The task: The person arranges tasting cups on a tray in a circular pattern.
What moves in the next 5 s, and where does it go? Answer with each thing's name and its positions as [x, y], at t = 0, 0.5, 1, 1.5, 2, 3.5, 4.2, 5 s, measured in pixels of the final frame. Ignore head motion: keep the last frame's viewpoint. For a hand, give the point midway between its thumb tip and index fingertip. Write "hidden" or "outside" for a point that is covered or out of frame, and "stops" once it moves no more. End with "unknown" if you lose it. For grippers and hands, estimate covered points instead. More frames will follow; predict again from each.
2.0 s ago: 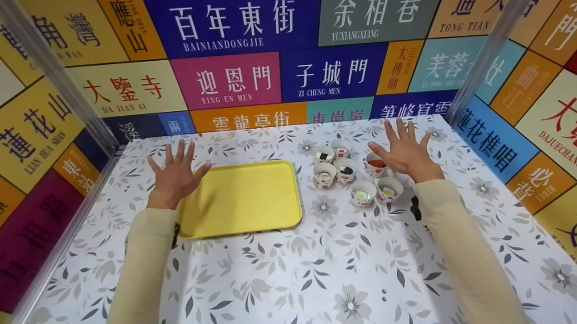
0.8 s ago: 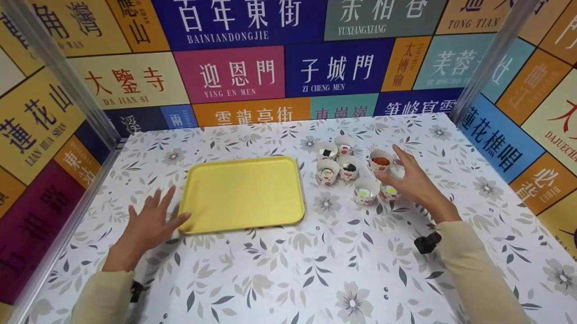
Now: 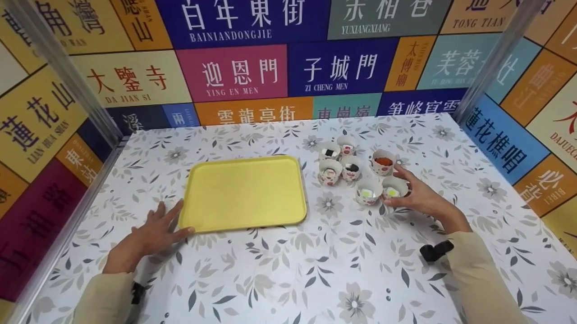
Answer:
paper cup with yellow-topped food: [394, 190] [393, 190] [395, 188] [396, 177] [386, 171] [296, 149] [267, 157] [252, 165]
right hand: [395, 177] [392, 183] [393, 181] [395, 168] [384, 163] [295, 143] [268, 150] [256, 161]

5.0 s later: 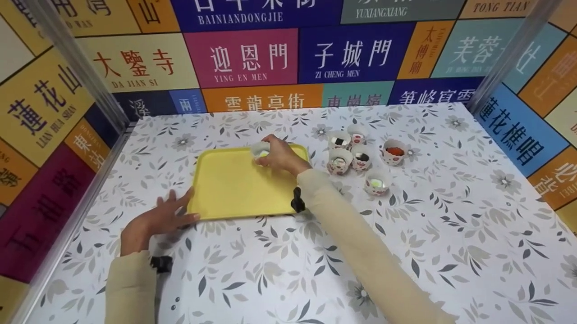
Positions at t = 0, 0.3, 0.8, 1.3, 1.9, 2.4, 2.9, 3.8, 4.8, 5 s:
right hand: [264, 149] [262, 145] [259, 145] [264, 136] [278, 133] [307, 136] [341, 141] [377, 160] [380, 174] [381, 174]

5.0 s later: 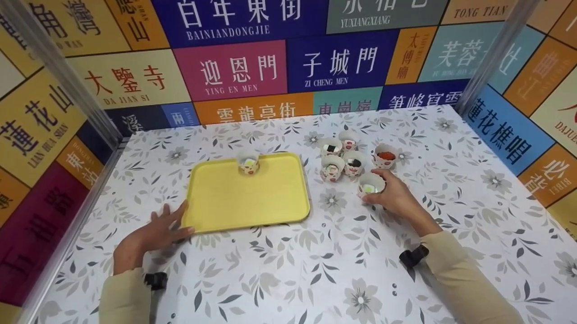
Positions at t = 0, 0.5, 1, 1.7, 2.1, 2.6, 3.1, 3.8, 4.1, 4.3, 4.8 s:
paper cup with pale green food: [371, 186] [371, 185] [368, 180] [337, 171] [319, 167] [299, 168] [285, 168] [273, 167] [268, 169] stops
right hand: [373, 179] [372, 177] [370, 171] [342, 166] [323, 160] [302, 162] [290, 162] [276, 162] [272, 165] stops

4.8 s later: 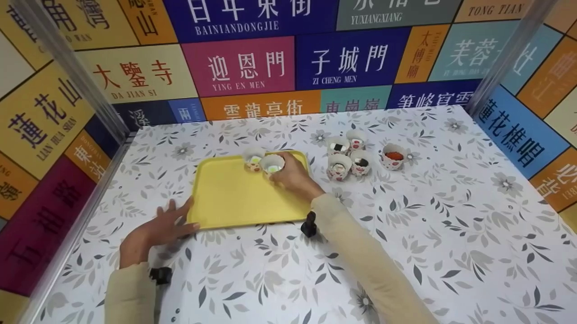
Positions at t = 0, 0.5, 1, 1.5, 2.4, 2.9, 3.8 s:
right hand: [278, 163] [279, 161] [285, 158] [302, 156] [365, 144] [391, 141] [396, 144]

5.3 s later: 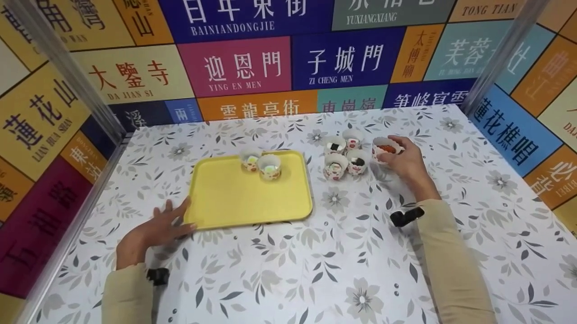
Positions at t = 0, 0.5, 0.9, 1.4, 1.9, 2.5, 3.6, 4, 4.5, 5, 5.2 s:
paper cup with red food: [385, 150] [368, 147] [348, 153] [316, 162] [294, 172] [278, 183] stops
right hand: [388, 140] [371, 140] [350, 145] [318, 154] [296, 165] [281, 176] [283, 178] [283, 176] [288, 169] [319, 155] [332, 152]

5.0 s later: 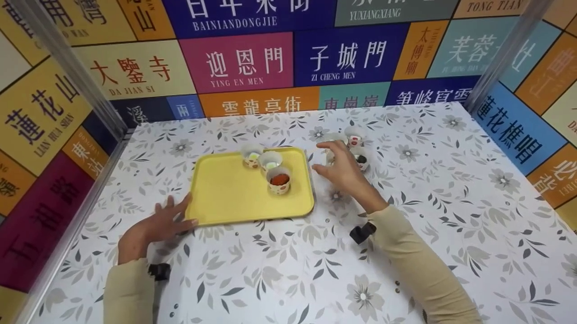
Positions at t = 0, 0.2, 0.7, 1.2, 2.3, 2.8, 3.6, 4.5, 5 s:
paper cup with black food: [361, 160] [361, 160] [361, 160] [361, 160] [362, 157] [367, 153] [359, 146] [335, 155] [323, 160]
right hand: [321, 152] [334, 149] [360, 143] [365, 145] [367, 147] [371, 143] [365, 137] [339, 147] [326, 152]

